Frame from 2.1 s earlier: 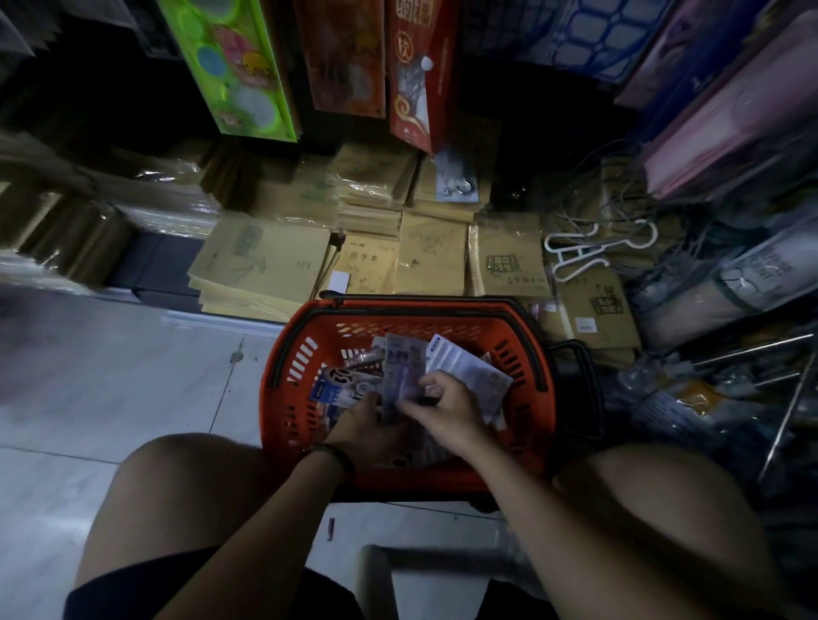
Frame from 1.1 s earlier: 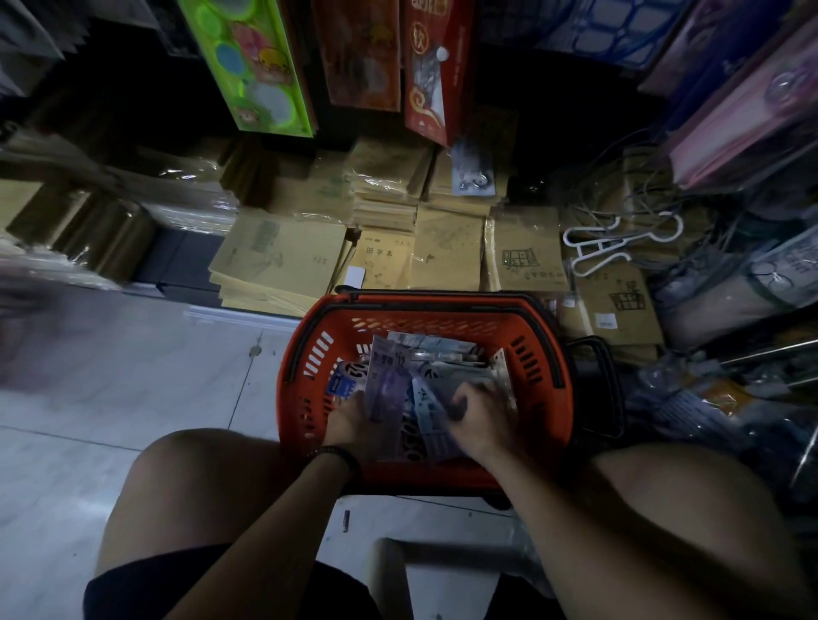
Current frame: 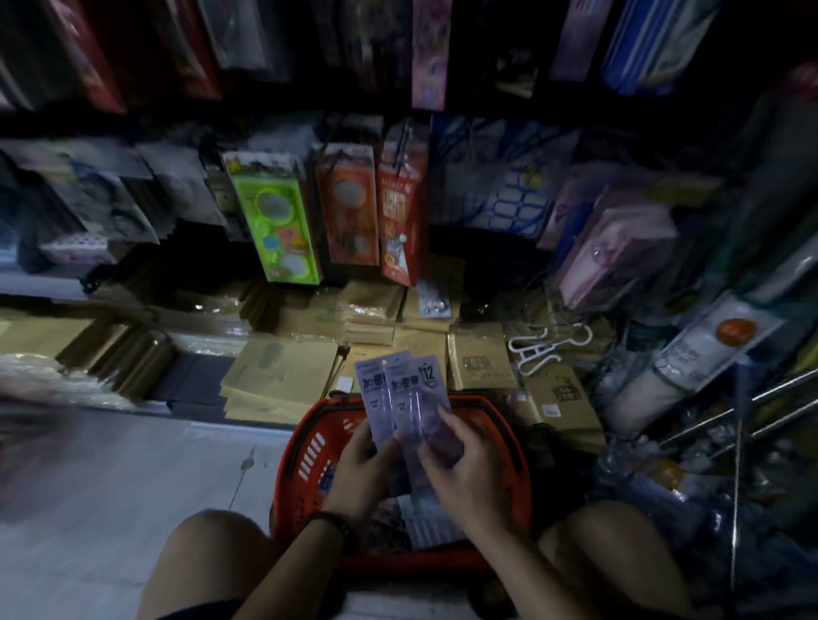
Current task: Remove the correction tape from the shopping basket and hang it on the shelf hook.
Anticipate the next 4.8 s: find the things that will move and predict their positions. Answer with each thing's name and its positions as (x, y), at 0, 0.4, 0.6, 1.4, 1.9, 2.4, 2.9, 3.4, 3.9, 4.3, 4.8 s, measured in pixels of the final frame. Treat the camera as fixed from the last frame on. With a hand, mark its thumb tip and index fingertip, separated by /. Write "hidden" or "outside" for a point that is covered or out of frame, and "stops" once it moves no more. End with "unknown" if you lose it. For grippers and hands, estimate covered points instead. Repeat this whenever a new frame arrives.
purple correction tape pack: (386, 409) (483, 239) (609, 57) hidden outside outside hidden outside outside outside outside
purple correction tape pack: (423, 415) (539, 260) (687, 115) outside outside outside outside hidden hidden hidden hidden
left hand: (399, 439)/(404, 418) (491, 293)/(484, 254) (556, 177)/(551, 135) outside outside outside outside outside outside outside (566, 105)/(540, 116)
right hand: (420, 448)/(432, 412) (521, 302)/(555, 243) (638, 178)/(688, 93) outside outside outside outside outside outside outside (697, 26)/(695, 5)

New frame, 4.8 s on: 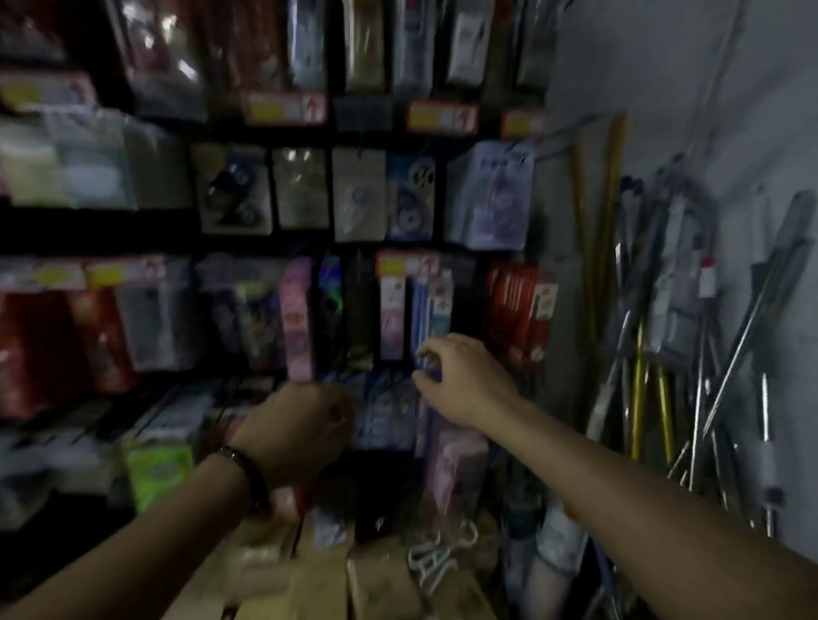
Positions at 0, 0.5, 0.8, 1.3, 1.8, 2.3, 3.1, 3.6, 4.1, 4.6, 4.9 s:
blue 12 m correction tape pack: hidden hidden hidden hidden outside outside outside outside (386, 460) (464, 301) (523, 222)
teal correction tape pack: hidden outside outside outside outside outside outside outside (328, 456) (404, 303) (441, 236)
left hand: (351, 419)/(345, 418) outside outside outside outside outside outside outside/(321, 617) (331, 471)/(324, 438) (403, 326)/(405, 303) (428, 252)/(425, 237)
right hand: (414, 369)/(417, 353) outside outside outside outside outside outside outside/(320, 604) (377, 494)/(402, 435) (452, 341)/(472, 283) (510, 255)/(530, 209)

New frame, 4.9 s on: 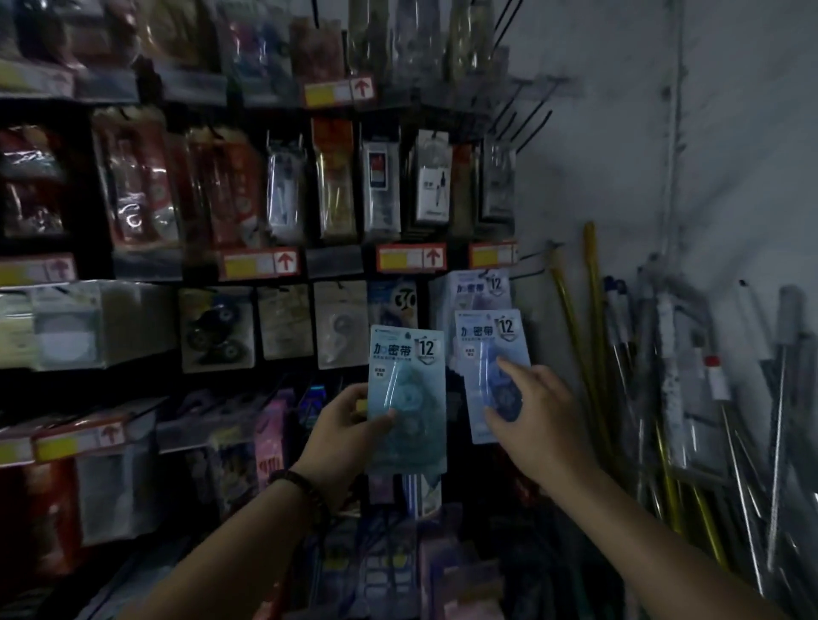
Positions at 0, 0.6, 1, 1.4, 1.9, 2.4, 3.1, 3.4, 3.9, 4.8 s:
blue 12 m correction tape pack: (493, 375) (494, 323) (490, 321) (479, 322) (490, 315) hidden hidden hidden hidden hidden
teal correction tape pack: (406, 400) (425, 362) (420, 357) (417, 361) (440, 350) (495, 325) (480, 323) (480, 329) (473, 322) (473, 322)
left hand: (395, 414)/(392, 396) (414, 376)/(412, 358) (412, 370)/(408, 353) (408, 374)/(404, 359) (432, 369)/(428, 356) (434, 370)/(435, 361) (409, 376)/(405, 378) (383, 444)/(382, 444) outside outside
right hand: (487, 407)/(501, 356) (484, 351)/(500, 306) (481, 343)/(499, 301) (476, 354)/(477, 325) (431, 395)/(454, 335) (485, 346)/(510, 301) (475, 355)/(479, 319) (473, 384)/(479, 356) outside outside

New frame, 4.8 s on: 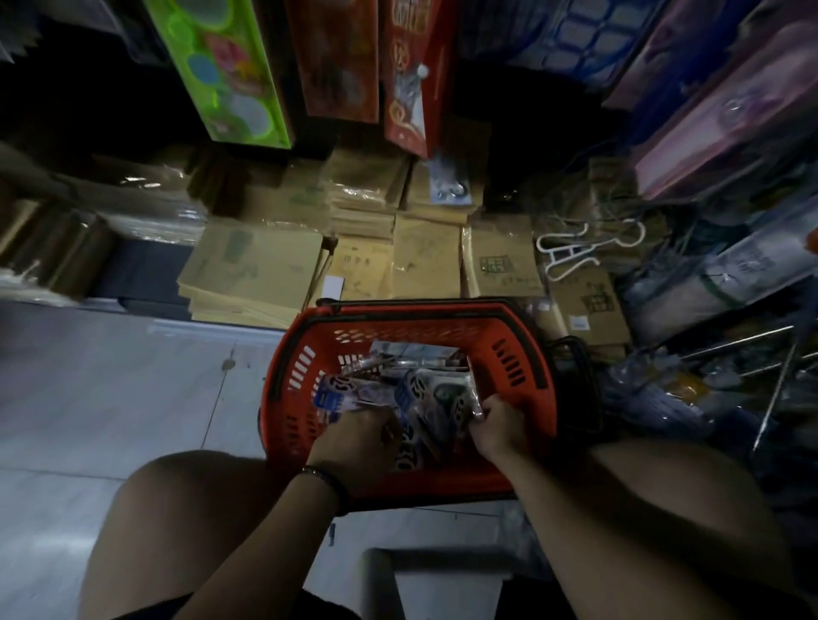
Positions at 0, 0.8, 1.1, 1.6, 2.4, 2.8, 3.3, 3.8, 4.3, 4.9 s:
cream correction tape pack: (470, 387) (484, 378) (505, 364) (467, 335) (452, 297) outside hidden hidden hidden hidden
blue 30 m correction tape pack: (435, 396) (441, 387) (470, 399) (429, 422) (332, 338) hidden hidden hidden hidden hidden
left hand: (396, 435)/(400, 431) (403, 428)/(404, 426) (400, 421)/(399, 420) (436, 449)/(406, 349) (431, 366)/(430, 329) (509, 79)/(443, 55) unknown
right hand: (474, 424)/(476, 417) (478, 411)/(476, 413) (488, 396)/(498, 376) (478, 383)/(459, 370) (479, 386)/(528, 380) unknown

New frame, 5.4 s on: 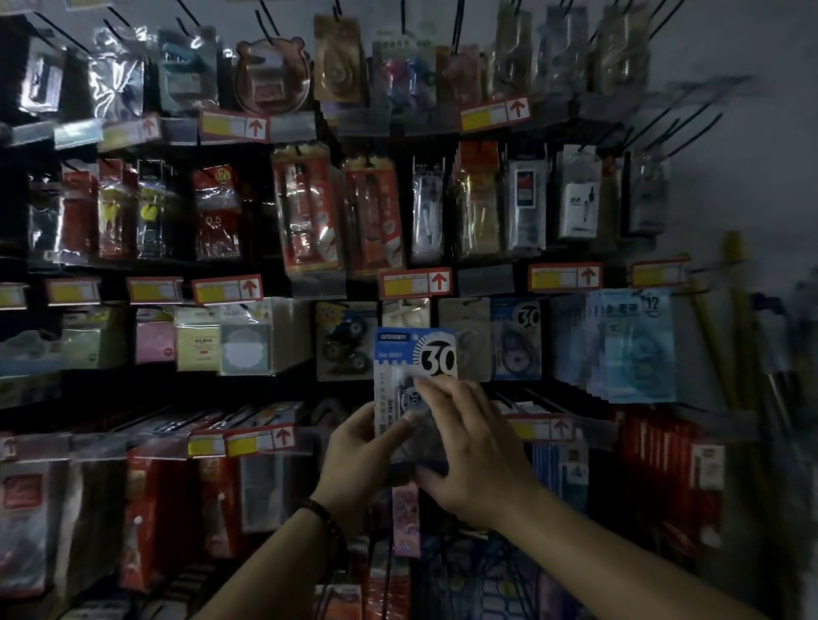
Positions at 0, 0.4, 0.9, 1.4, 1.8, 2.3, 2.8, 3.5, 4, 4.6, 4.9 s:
blue 30 m correction tape pack: (414, 390) (526, 377) (556, 348) (543, 346) (529, 340) (524, 327) stops
left hand: (410, 417)/(412, 403) (447, 428)/(444, 417) (466, 420)/(465, 412) (466, 435)/(465, 426) (459, 478)/(458, 481) outside outside outside outside outside outside
right hand: (409, 460)/(423, 378) (511, 421)/(528, 357) (556, 386)/(561, 329) (546, 382)/(544, 327) (544, 394)/(543, 361) outside outside outside outside outside outside

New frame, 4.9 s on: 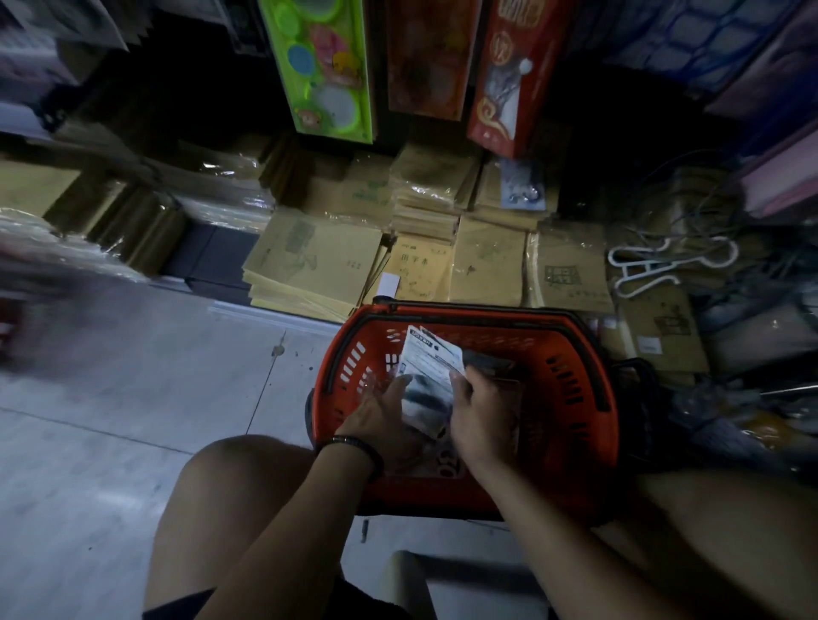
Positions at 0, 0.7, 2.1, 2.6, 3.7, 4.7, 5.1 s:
blue 30 m correction tape pack: (432, 371) (484, 390) hidden hidden hidden hidden hidden
blue 30 m correction tape pack: (419, 409) (405, 347) hidden hidden hidden hidden hidden
left hand: (437, 436)/(410, 371) (475, 420)/(453, 352) unknown
right hand: (457, 373)/(452, 390) (480, 411)/(476, 348) unknown

